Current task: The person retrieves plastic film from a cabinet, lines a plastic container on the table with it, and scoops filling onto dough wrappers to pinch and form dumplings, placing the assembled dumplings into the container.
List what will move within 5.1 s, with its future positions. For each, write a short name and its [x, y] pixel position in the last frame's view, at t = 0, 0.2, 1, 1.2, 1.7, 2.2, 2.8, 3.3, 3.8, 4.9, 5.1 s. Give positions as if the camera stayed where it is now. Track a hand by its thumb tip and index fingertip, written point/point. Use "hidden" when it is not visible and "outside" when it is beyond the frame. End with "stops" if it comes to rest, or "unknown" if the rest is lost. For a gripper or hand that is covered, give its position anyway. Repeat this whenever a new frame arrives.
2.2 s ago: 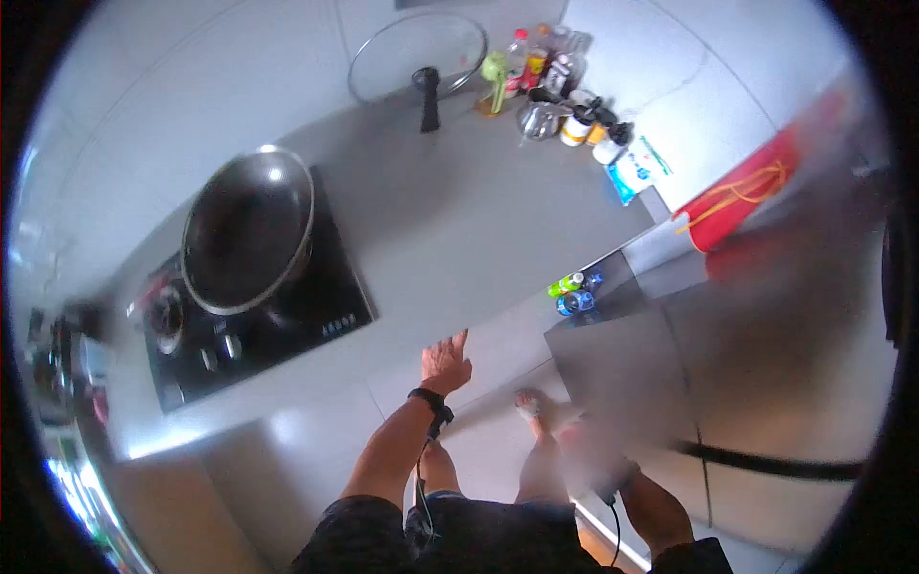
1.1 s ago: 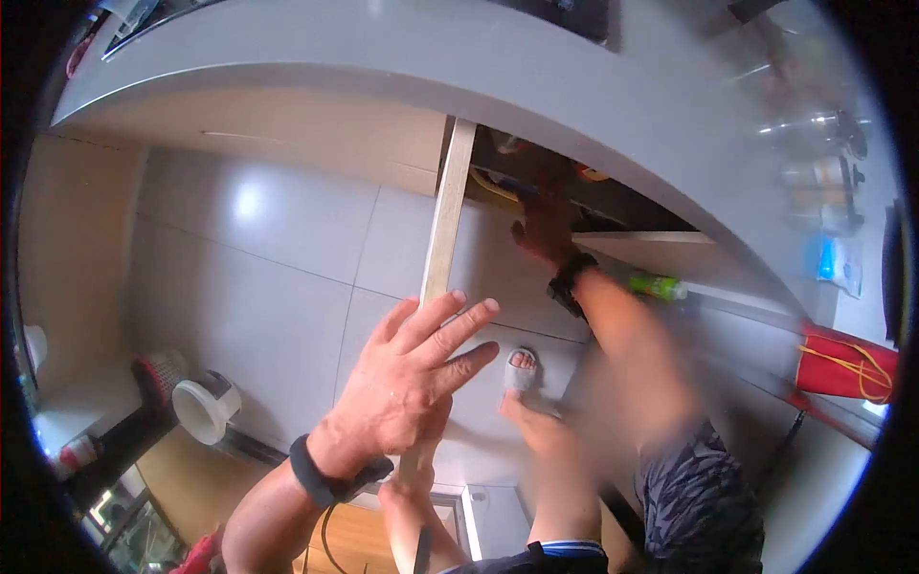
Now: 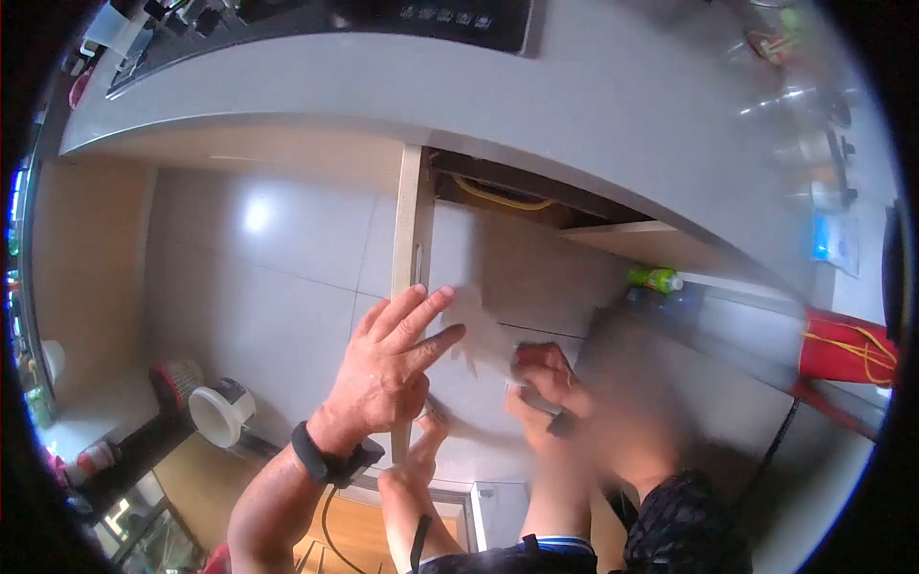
light wood cabinet door: [409, 280] [413, 282] [397, 244] [401, 236] [403, 234] [407, 237] [405, 231] [401, 231] [413, 312] hidden hidden
clear plastic bag: [481, 337] [482, 395] [446, 366] [444, 362] [446, 365] [450, 366] [446, 364] [446, 365] [467, 365] hidden hidden
clear plastic bag: hidden hidden hidden hidden hidden hidden hidden [486, 200] [595, 318] hidden hidden
left hand: [412, 372]/[457, 332] [452, 415]/[468, 343] [419, 375]/[426, 356] [416, 378]/[422, 355] [418, 382]/[427, 355] [423, 385]/[430, 356] [415, 384]/[424, 356] [415, 380]/[426, 353] [442, 384]/[456, 358] unknown
right hand: [517, 383]/[516, 374] [518, 403]/[511, 395] [504, 219]/[508, 195] [502, 225]/[505, 198] [497, 218]/[508, 188] [521, 246]/[525, 223] [502, 214]/[507, 202] [507, 202]/[510, 198] [655, 332]/[627, 305] unknown

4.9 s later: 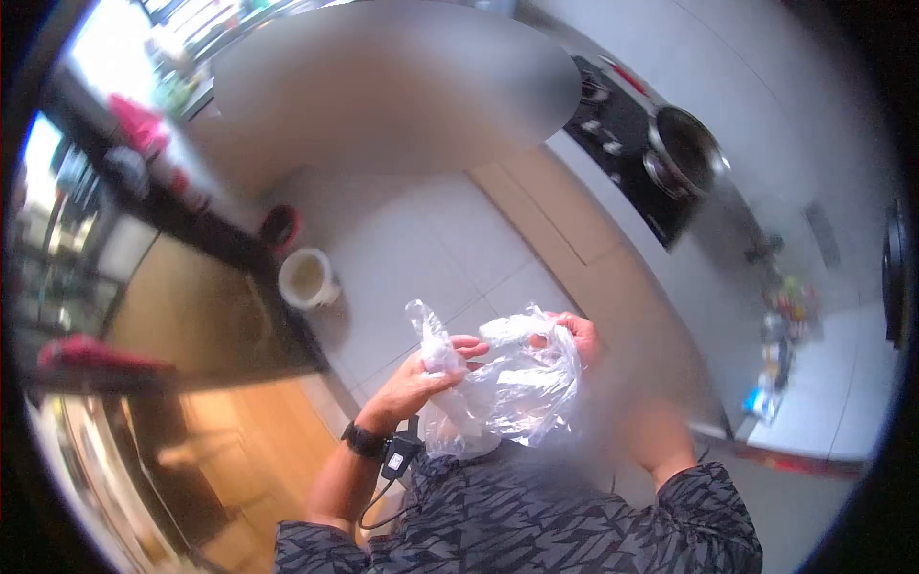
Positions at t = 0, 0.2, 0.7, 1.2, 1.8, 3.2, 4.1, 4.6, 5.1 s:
clear plastic bag: [442, 380] [459, 395] [294, 464] [261, 543] outside hidden hidden hidden hidden
clear plastic bag: [528, 376] [511, 365] [284, 452] [200, 509] outside hidden hidden hidden hidden
left hand: [465, 376]/[475, 339] [486, 403]/[476, 376] [296, 480]/[291, 476] [225, 541]/[230, 539] outside unknown
right hand: [543, 323]/[519, 323] [505, 313]/[483, 325] [273, 438]/[284, 438] [169, 478]/[173, 482] outside unknown

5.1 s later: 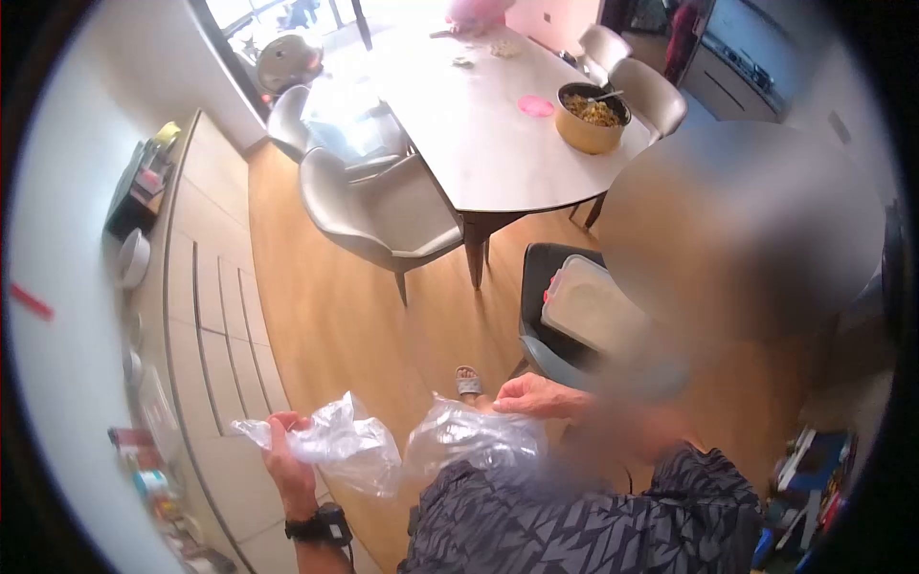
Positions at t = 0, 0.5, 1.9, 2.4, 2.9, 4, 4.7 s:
clear plastic bag: [337, 445] [337, 138] [324, 132] stops
clear plastic bag: [474, 438] [511, 347] [420, 338] [442, 365] [358, 231] [350, 192] [389, 136]
clear blue plastic container: [352, 126] [352, 126] [352, 126] [352, 126] [352, 126] [313, 78] [421, 91]
beige dining chair: [376, 212] [376, 212] [324, 211] [251, 246] [278, 206] stops
left hand: [266, 419]/[286, 415] [298, 198]/[308, 200] [291, 225]/[291, 235] [246, 249]/[245, 259] [326, 106]/[322, 116] [286, 87]/[292, 83] [417, 51]/[433, 66]
right hand: [496, 406]/[500, 413] [526, 342]/[524, 349] [451, 380]/[449, 384] [475, 356]/[473, 362] [386, 224]/[382, 226] [350, 196]/[348, 207] [398, 145]/[396, 162]

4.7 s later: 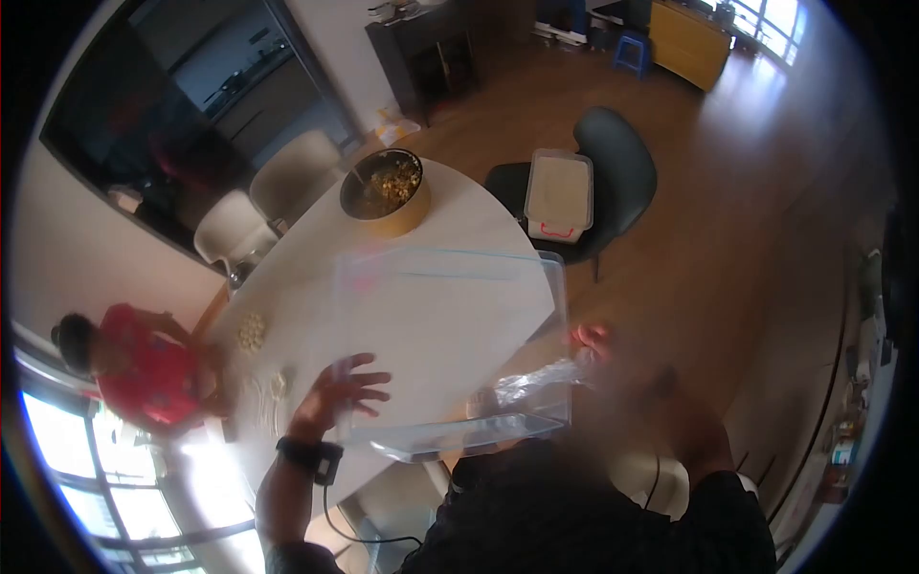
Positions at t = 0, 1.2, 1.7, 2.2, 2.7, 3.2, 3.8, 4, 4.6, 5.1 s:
clear plastic bag: [534, 383] hidden hidden hidden [528, 175] [511, 30] outside outside outside [458, 55]
clear blue plastic container: [452, 352] [554, 317] [554, 279] [544, 188] [499, 150] [487, 168] stops
yellow pot of filling: [383, 191] [385, 190] [383, 191] [366, 208] [359, 223] [356, 191] stops
left hand: [356, 382]/[371, 361] [372, 213]/[383, 214] [369, 218]/[376, 218] [352, 256]/[355, 257] [333, 274]/[335, 268] [316, 89]/[313, 101] outside outside outside [431, 89]/[438, 85]
right hand: [577, 336]/[573, 352] [573, 413]/[575, 397] [581, 368]/[581, 351] [575, 225]/[573, 217] [517, 135]/[523, 146] [522, 14]/[518, 27] outside outside outside [513, 71]/[505, 72]

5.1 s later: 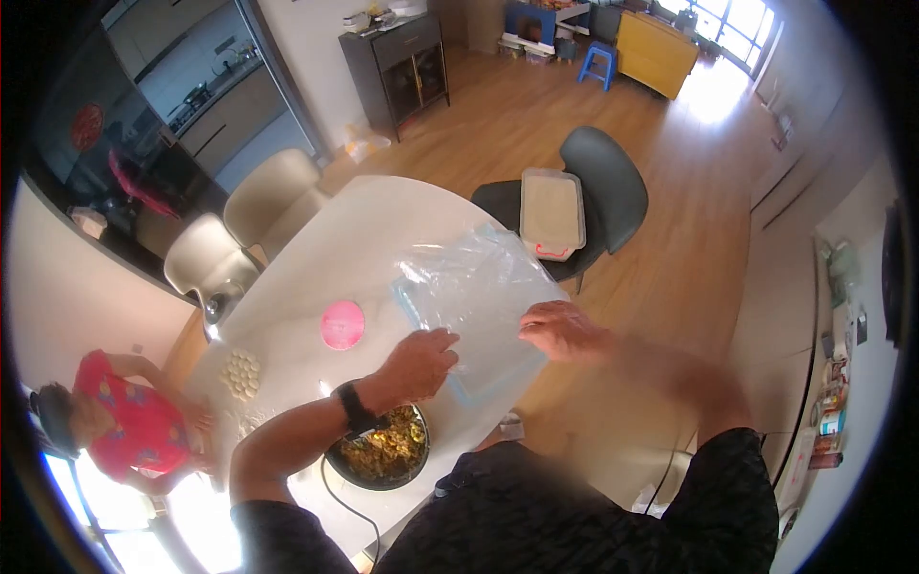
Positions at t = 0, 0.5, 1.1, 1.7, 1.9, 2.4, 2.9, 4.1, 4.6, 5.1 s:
metal spoon: [342, 419] [342, 419] [342, 419] [342, 419] [342, 419] [342, 419] [342, 419] [342, 419] [350, 415] [353, 462]
left hand: [450, 371]/[455, 356] [462, 339]/[470, 312] [446, 328]/[452, 311] [434, 336]/[438, 316] [441, 315]/[440, 304] [446, 326]/[445, 321] [457, 361]/[461, 355] [399, 556]/[402, 553] [318, 478]/[310, 472] outside
right hand: [535, 337]/[526, 336] [519, 339]/[525, 335] [504, 301]/[504, 286] [488, 271]/[488, 255] [488, 269]/[486, 258] [535, 324]/[533, 323] [499, 291]/[506, 290] [360, 389]/[378, 389] [324, 382]/[340, 375] [342, 433]/[350, 432]

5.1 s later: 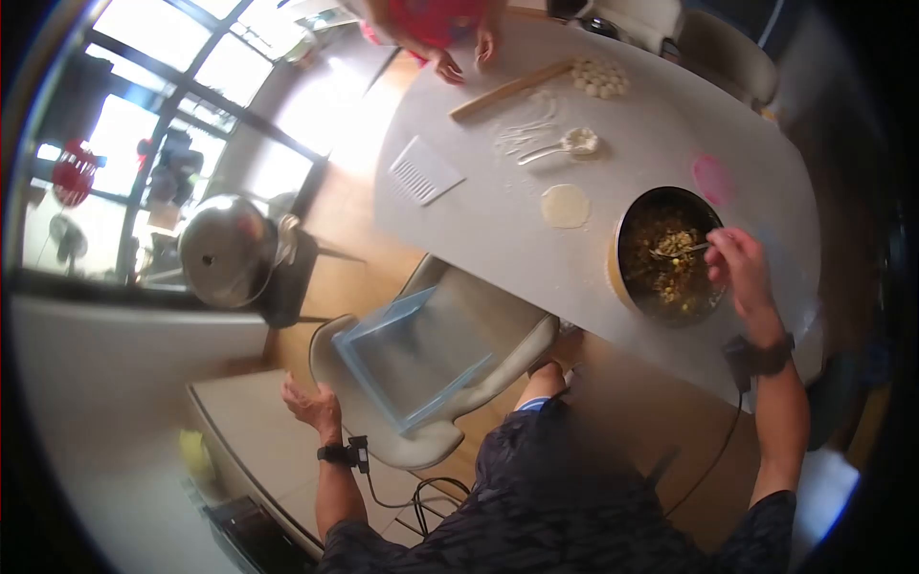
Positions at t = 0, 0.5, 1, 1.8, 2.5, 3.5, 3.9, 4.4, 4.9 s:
metal spoon: [686, 250] [703, 294] [709, 304] [709, 304] [709, 304] [722, 238] [722, 259] [691, 287] [710, 256]
beige dining chair: [424, 366] [417, 369] [380, 391] [327, 429] hidden hidden hidden hidden hidden
round dough wrapper: [564, 205] [564, 205] [564, 205] [564, 205] [564, 205] [570, 210] [574, 207] [595, 200] [592, 217]
left hand: [320, 383]/[292, 375] [360, 411]/[361, 412] [316, 434]/[314, 433] [289, 467]/[278, 464] [487, 257]/[486, 249] [565, 190]/[566, 190] [571, 197]/[573, 196] [581, 181]/[588, 178] [587, 194]/[602, 197]
right hand: [721, 230]/[713, 237] [722, 295]/[721, 285] [657, 416]/[663, 411] [574, 420]/[578, 420] [708, 359]/[716, 346] [728, 259]/[725, 241] [734, 280]/[732, 277] [704, 293]/[701, 291] [708, 276]/[709, 268]

